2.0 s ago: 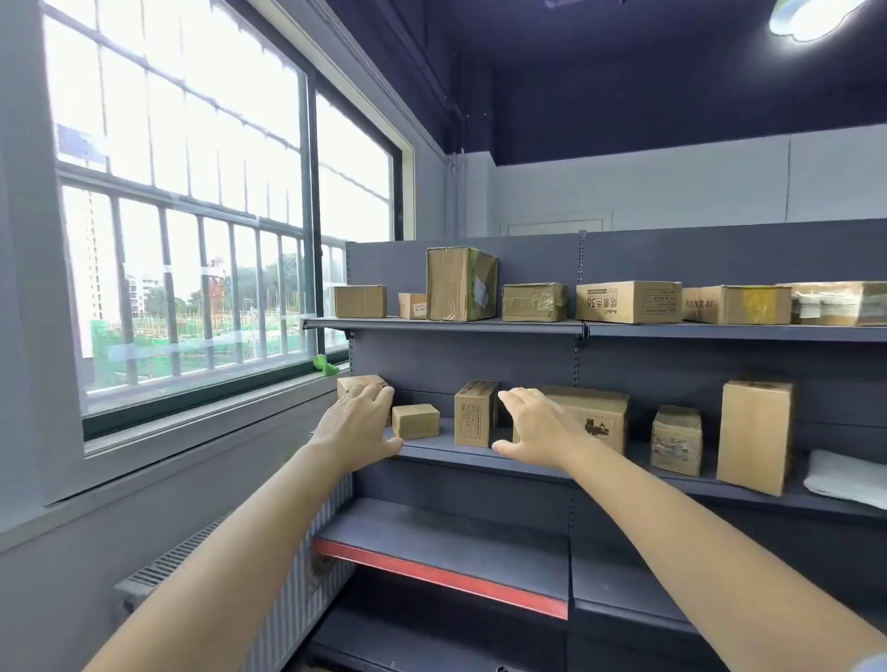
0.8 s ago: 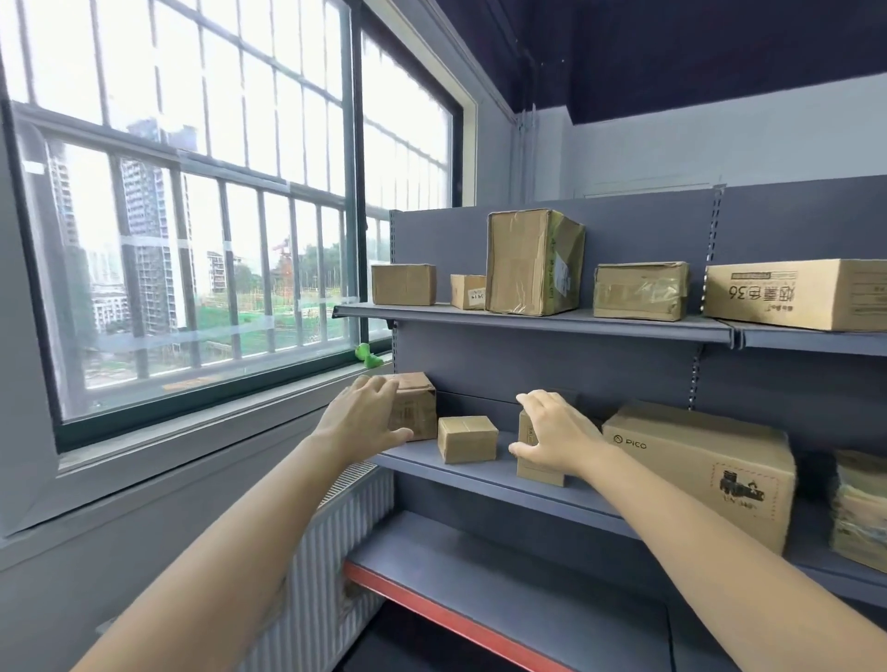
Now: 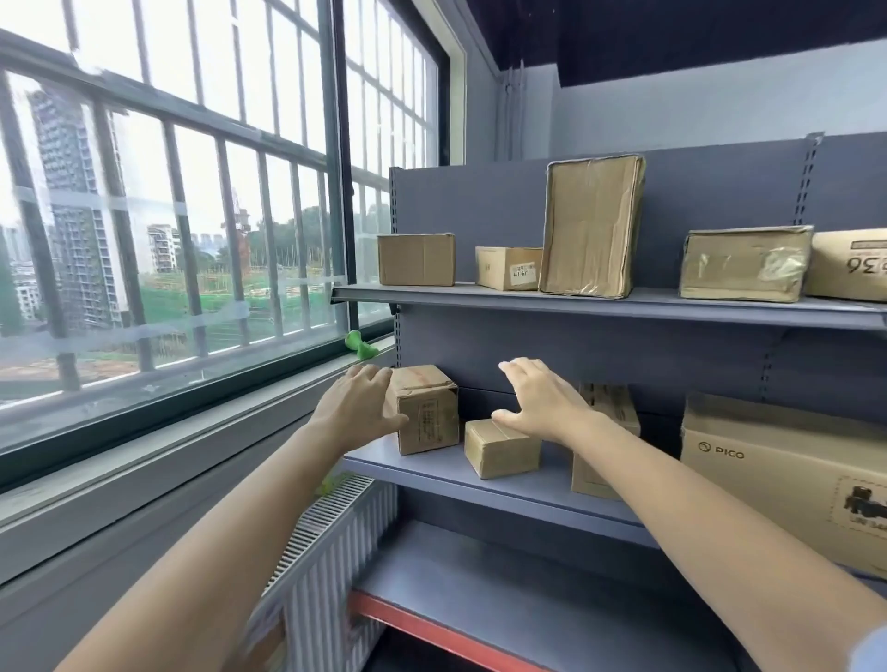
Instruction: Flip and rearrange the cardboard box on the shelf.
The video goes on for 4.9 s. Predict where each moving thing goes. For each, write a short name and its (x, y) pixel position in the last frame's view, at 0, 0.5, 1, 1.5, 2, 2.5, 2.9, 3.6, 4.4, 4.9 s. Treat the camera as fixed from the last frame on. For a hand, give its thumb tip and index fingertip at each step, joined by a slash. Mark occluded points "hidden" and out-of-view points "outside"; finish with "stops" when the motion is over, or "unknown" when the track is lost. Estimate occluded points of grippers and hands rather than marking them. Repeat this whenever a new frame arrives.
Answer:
small cardboard box with yellow-marked label: (416, 259) (416, 259) (416, 259) (416, 259) (415, 260) (406, 248) (404, 243) (406, 258) (402, 274) (379, 271)
left hand: (409, 412)/(388, 369) (390, 332)/(372, 302) (365, 284)/(354, 256) (380, 254)/(371, 232) (394, 257)/(382, 242) (388, 239)/(383, 236) (377, 237)/(368, 227) (372, 251)/(367, 245) (368, 269)/(367, 261) (355, 229)/(344, 241)
right hand: (492, 406)/(500, 359) (458, 318)/(466, 280) (437, 270)/(450, 240) (438, 257)/(453, 232) (430, 261)/(454, 250) (422, 245)/(440, 238) (426, 240)/(446, 225) (438, 263)/(448, 249) (423, 288)/(459, 267) (376, 299)/(422, 247)

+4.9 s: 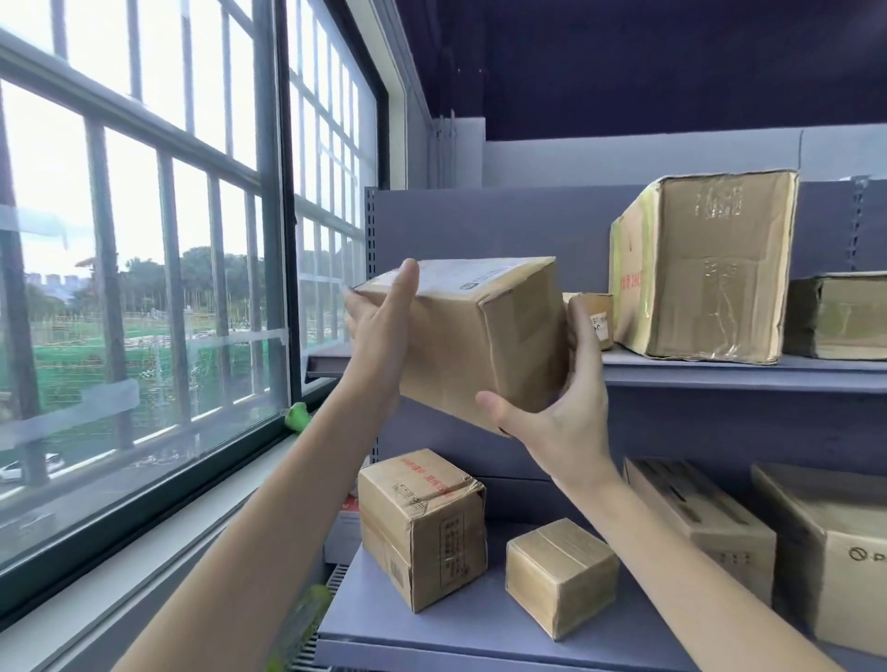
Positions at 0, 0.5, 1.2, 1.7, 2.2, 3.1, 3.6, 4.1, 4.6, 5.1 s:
small cardboard box with yellow-marked label: (464, 337) (474, 332) (440, 316) (425, 304) (425, 320) (411, 317) stops
small AEBE cardboard box: (593, 317) (593, 317) (593, 317) (593, 317) (593, 317) (593, 317) (549, 321) (563, 305) (543, 325) (535, 280)
left hand: (417, 256)/(353, 281) (469, 345)/(441, 297) (412, 296)/(342, 250) (390, 299)/(356, 297) (385, 320)/(360, 266) (395, 308)/(377, 264) (424, 312)/(424, 276) (482, 320)/(470, 279) (494, 325)/(473, 269) (479, 282)/(480, 283)
right hand: (474, 392)/(567, 292) (532, 329)/(508, 311) (478, 369)/(486, 281) (466, 298)/(437, 263) (447, 325)/(454, 273) (523, 275)/(541, 245) (548, 321)/(569, 294) (565, 295)/(595, 278) (580, 301)/(579, 305) (578, 294)/(604, 254)

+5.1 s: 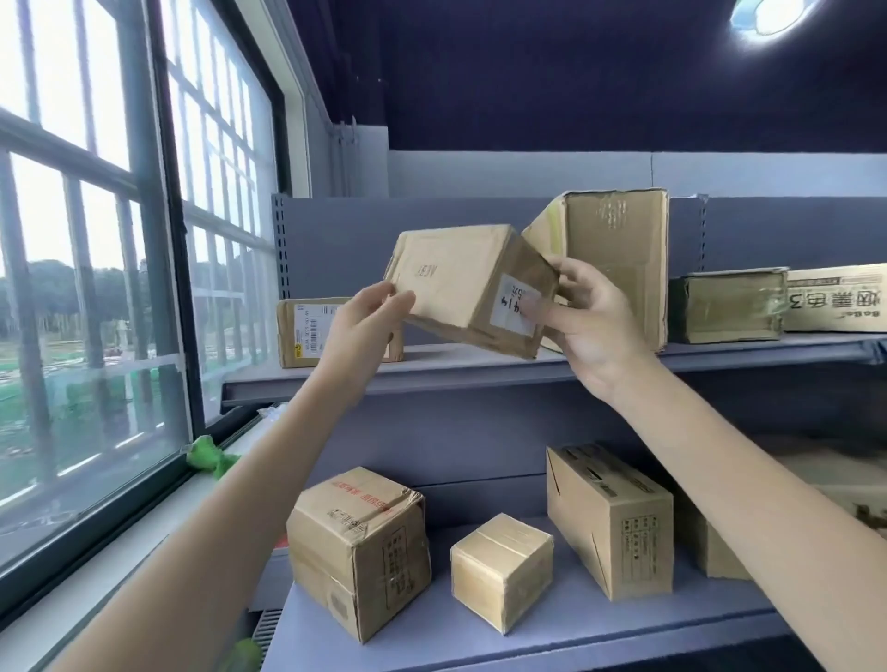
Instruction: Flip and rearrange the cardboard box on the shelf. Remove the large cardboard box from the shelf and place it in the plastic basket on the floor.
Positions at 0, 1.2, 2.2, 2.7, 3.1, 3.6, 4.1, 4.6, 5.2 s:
small AEBE cardboard box: (471, 288) (484, 323) (490, 316) (476, 329) (477, 327) (476, 325) (477, 322) (494, 321) (494, 321)
left hand: (418, 292)/(418, 293) (466, 353)/(471, 341) (444, 346)/(419, 315) (435, 355)/(416, 300) (439, 345)/(437, 292) (428, 328)/(438, 288) (442, 329)/(444, 304) (557, 324)/(553, 277) (594, 302)/(574, 270)
right hand: (515, 300)/(534, 262) (487, 360)/(498, 315) (522, 313)/(520, 279) (519, 316)/(506, 280) (497, 342)/(503, 281) (514, 323)/(495, 283) (520, 319)/(501, 277) (657, 314)/(645, 272) (670, 318)/(660, 297)

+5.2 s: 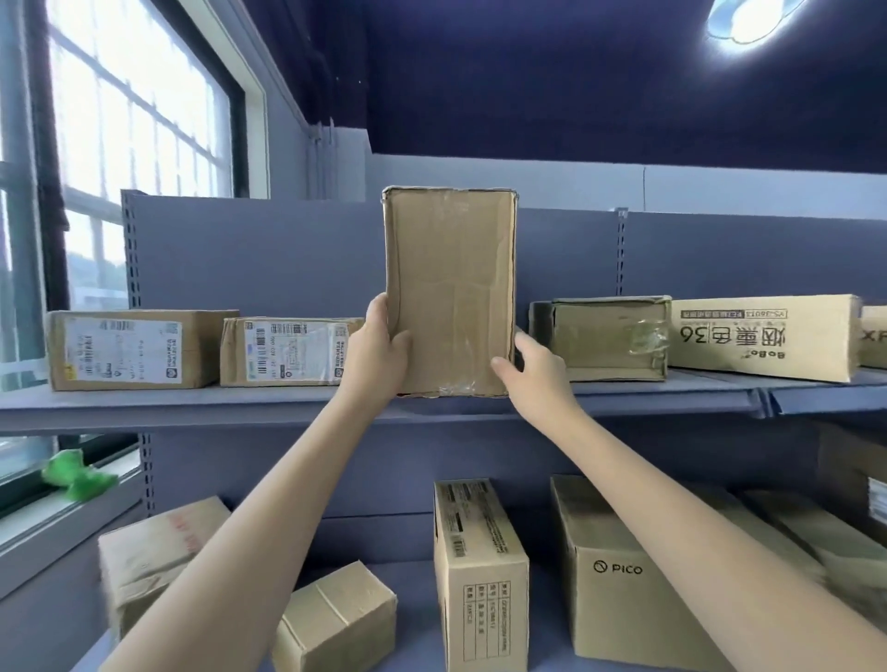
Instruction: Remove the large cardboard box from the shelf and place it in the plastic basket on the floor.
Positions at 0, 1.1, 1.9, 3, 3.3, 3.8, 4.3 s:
large cardboard box with yellow tape and handwriting: (450, 292) (435, 311) (413, 291) (423, 298) (396, 286) (464, 335) (766, 412)
left hand: (401, 331)/(389, 291) (451, 196)/(439, 163) (376, 279)/(380, 230) (293, 350)/(311, 361) (254, 367)/(273, 366) (335, 420)/(335, 378) (605, 510)/(609, 451)
right hand: (495, 354)/(497, 327) (488, 391)/(511, 332) (495, 432)/(467, 422) (552, 409)/(560, 329) (499, 409)/(534, 327) (567, 472)/(605, 398) outside

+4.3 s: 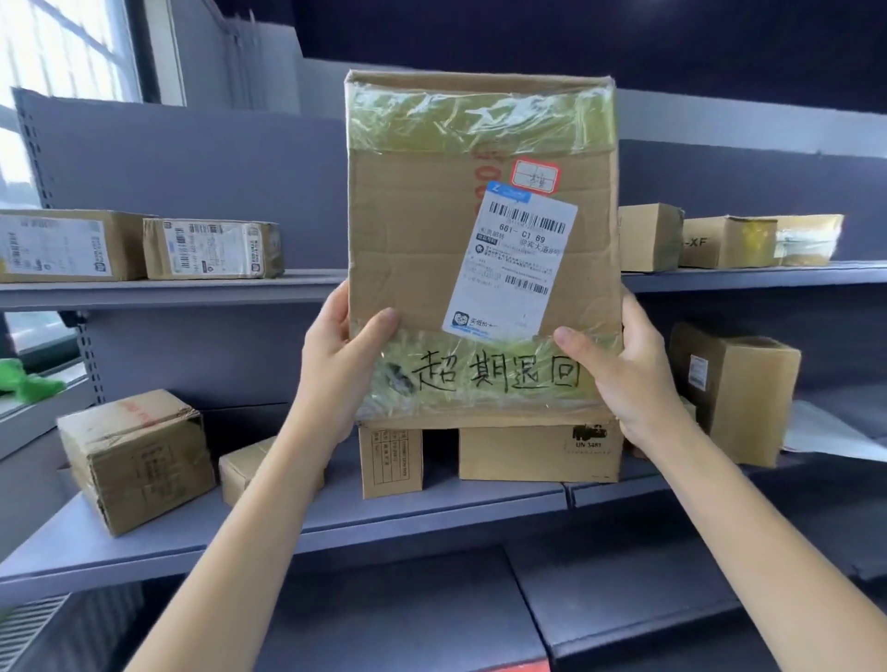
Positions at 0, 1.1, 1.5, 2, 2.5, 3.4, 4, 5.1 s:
large cardboard box with yellow tape and handwriting: (484, 251) (591, 506) (619, 552) (631, 643) outside outside outside outside
left hand: (392, 311)/(391, 274) (526, 569)/(510, 536) (586, 623)/(555, 597) outside outside outside outside outside
right hand: (543, 331)/(572, 276) (651, 569)/(653, 519) (676, 619)/(670, 573) outside/(691, 667) outside outside outside outside

